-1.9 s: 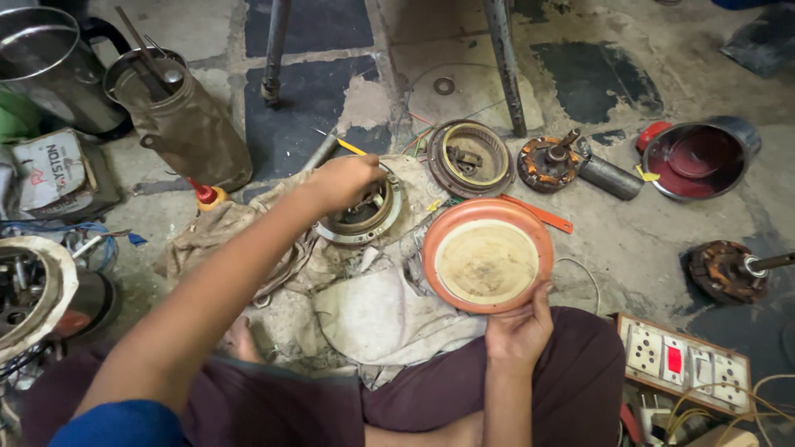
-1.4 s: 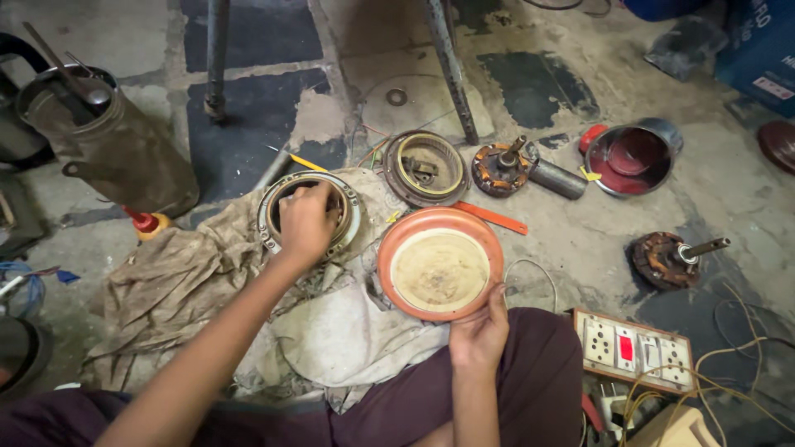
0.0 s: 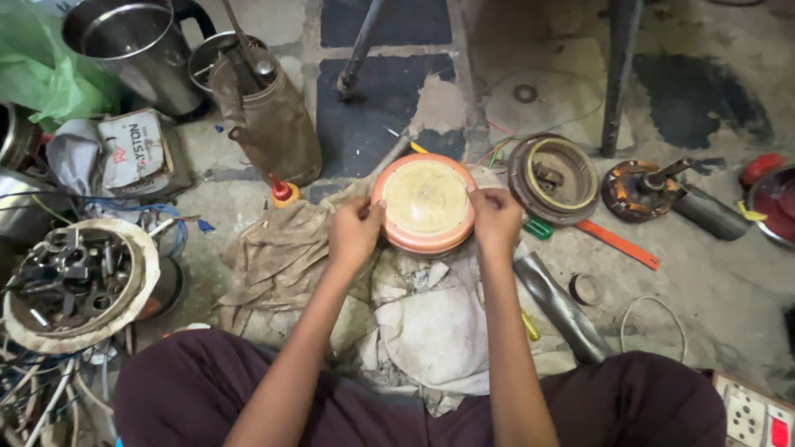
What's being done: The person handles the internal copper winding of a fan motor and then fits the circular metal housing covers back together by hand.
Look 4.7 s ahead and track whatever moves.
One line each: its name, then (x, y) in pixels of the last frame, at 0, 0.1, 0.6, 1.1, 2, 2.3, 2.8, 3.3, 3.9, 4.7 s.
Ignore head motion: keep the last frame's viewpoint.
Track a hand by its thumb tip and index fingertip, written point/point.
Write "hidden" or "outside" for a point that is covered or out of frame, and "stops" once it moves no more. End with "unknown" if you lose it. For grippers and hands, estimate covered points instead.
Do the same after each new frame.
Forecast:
orange-rimmed round fan cover: (425, 202) (426, 204) (424, 206) (427, 208) (427, 201) (431, 208) (415, 243) (454, 167) (435, 195) (427, 207)
left hand: (382, 203)/(373, 204) (384, 206)/(375, 205) (380, 207)/(374, 211) (385, 209)/(374, 209) (385, 205)/(383, 208) (391, 200)/(385, 199) (315, 244)/(296, 222) (400, 159)/(380, 127) (386, 191)/(388, 188) (387, 212)/(377, 202)
right hand: (472, 188)/(477, 196) (473, 188)/(480, 195) (470, 192)/(478, 187) (473, 190)/(474, 184) (474, 184)/(478, 178) (480, 193)/(480, 187) (512, 256)/(570, 198) (510, 203)/(508, 185) (483, 183)/(483, 183) (473, 188)/(477, 184)

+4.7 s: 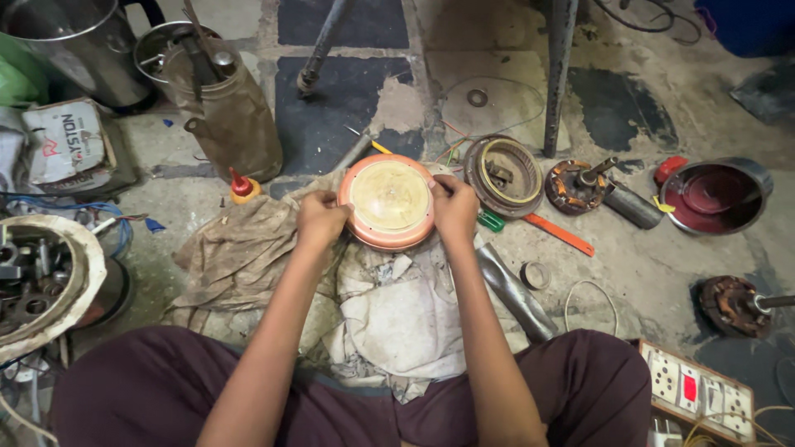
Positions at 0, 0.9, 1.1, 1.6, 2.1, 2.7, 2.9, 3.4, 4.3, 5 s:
orange-rimmed round fan cover: (389, 201) (391, 198) (392, 197) (389, 199) (368, 253) (346, 244) hidden hidden hidden hidden
cream metal motor housing: hidden hidden hidden hidden (375, 206) (395, 237) (401, 249) (412, 202) (406, 194) (412, 184)
flattened steel pipe: (514, 292) (514, 292) (514, 292) (514, 292) (514, 292) (514, 292) (514, 292) (514, 292) (514, 292) (522, 271)
left hand: (349, 206)/(338, 197) (353, 203)/(340, 200) (355, 202)/(345, 198) (348, 199)/(346, 180) (320, 163)/(331, 148) (364, 201)/(394, 172) (377, 210)/(409, 190) (377, 164)/(384, 167) (366, 187)/(357, 181) (398, 233)/(395, 238)
right hand: (433, 182)/(436, 179) (438, 186)/(438, 177) (438, 183)/(439, 170) (435, 195)/(431, 189) (429, 250)/(436, 232) (457, 253)/(436, 236) (444, 258)/(441, 238) (462, 190)/(460, 180) (566, 261)/(571, 250) (497, 271)/(507, 243)

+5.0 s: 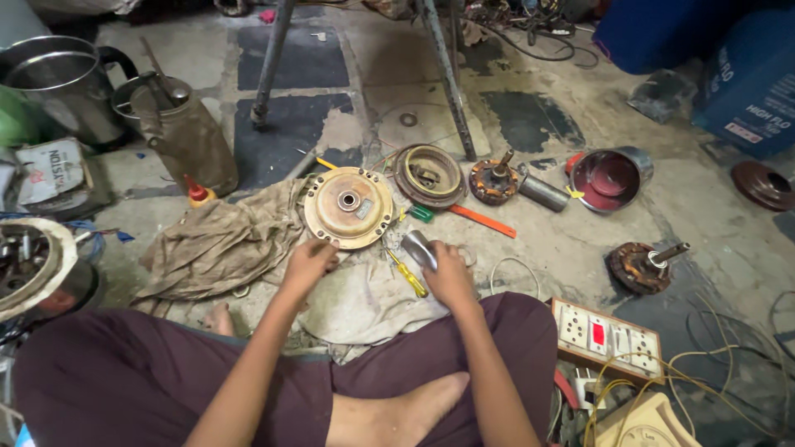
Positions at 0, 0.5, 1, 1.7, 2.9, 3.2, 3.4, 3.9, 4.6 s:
off-white cloth: (366, 302) (366, 302) (346, 296) (367, 281) (263, 261) (267, 270) stops
flattened steel pipe: (422, 252) (423, 256) (458, 255) stops
yellow tester screwdriver: (407, 274) (407, 274) (399, 264) (427, 251) hidden hidden hidden hidden hidden
left hand: (335, 246)/(335, 251) (337, 257)/(344, 263) (399, 330)/(391, 317) (318, 263)/(324, 257) (234, 283)/(228, 283) (235, 285)/(232, 279) (241, 292)/(236, 287) stops
right hand: (425, 270)/(431, 245) (422, 273)/(432, 246) (405, 285)/(416, 264) (441, 265)/(443, 257) (415, 266)/(415, 260) (408, 270)/(408, 263) (406, 273)/(407, 265) stops

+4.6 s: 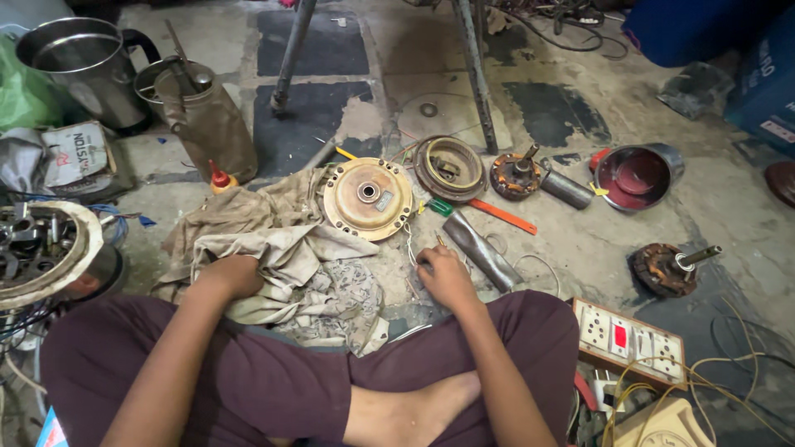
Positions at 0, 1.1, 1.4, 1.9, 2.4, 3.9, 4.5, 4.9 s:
cream metal motor housing: (369, 199) (369, 199) (369, 199) (360, 203) (364, 207) (352, 198) (343, 215) (359, 218)
dark brown motor housing with rotor ring: (450, 169) (450, 169) (450, 169) (450, 169) (445, 177) (395, 240) (383, 240) (370, 262)
off-white cloth: (280, 263) (284, 265) (283, 260) (244, 262) stops
left hand: (256, 282)/(249, 278) (262, 282)/(257, 280) (275, 270)/(263, 274) (373, 208)/(332, 168) (354, 181)/(328, 183) (330, 178)/(328, 175) (320, 185)/(326, 187) (334, 191)/(332, 198)
right hand: (418, 270)/(419, 260) (445, 211)/(463, 177) (446, 199)/(470, 171) (463, 188)/(482, 184) (466, 188)/(483, 183) (402, 211)/(400, 203) (407, 207)/(394, 214) (414, 200)/(393, 206)

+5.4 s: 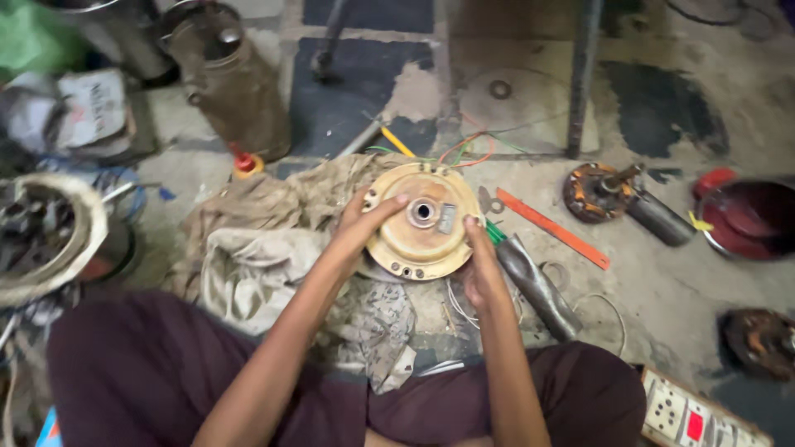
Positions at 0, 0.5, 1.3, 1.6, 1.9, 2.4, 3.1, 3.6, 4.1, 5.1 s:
cream metal motor housing: (422, 220) (291, 266) outside outside outside outside hidden hidden hidden hidden
copper-wound stator with shaft: (758, 344) (758, 344) (758, 344) (758, 344) (758, 344) (758, 344) (758, 344) (758, 344) (758, 344) (727, 318)
left hand: (403, 197)/(389, 183) (201, 309)/(178, 266) outside outside outside outside (354, 275)/(350, 243) (392, 287)/(381, 273) (387, 286)/(377, 268) (371, 251)/(358, 237)
right hand: (471, 219)/(456, 214) (346, 255)/(312, 241) outside outside outside outside/(21, 415) (475, 317)/(481, 298) (449, 321)/(454, 309) (440, 322)/(446, 310) (755, 304)/(762, 318)

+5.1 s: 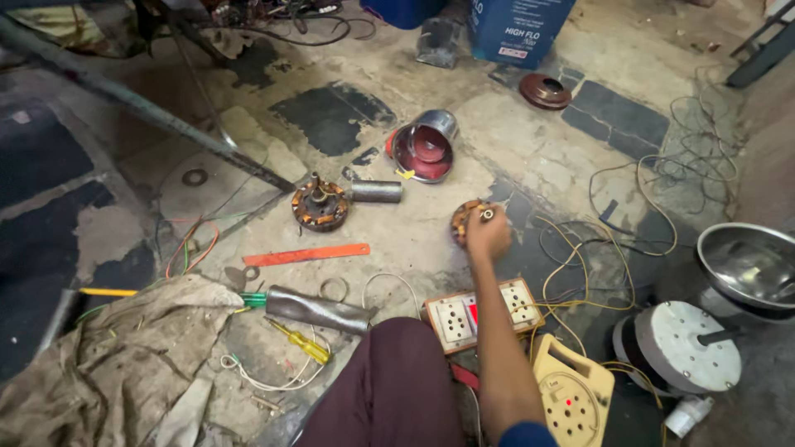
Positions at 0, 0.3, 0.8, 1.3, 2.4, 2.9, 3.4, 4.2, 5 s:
copper-wound stator with shaft: (476, 225) (339, 275) (232, 420) outside outside outside outside (220, 426) (485, 224)
left hand: (167, 410)/(143, 408) (173, 396)/(170, 375) (162, 426)/(142, 386) (101, 434)/(178, 387) (167, 414)/(189, 381) (148, 414)/(189, 388) (114, 431)/(164, 394) (208, 420)/(174, 380) outside/(75, 419)
right hand: (476, 206)/(488, 211) (367, 236)/(355, 250) (286, 362)/(248, 361) (215, 388)/(202, 398) (234, 370)/(213, 426) (243, 389)/(245, 415) (244, 408)/(241, 376) (256, 359)/(244, 374) (497, 201)/(508, 209)

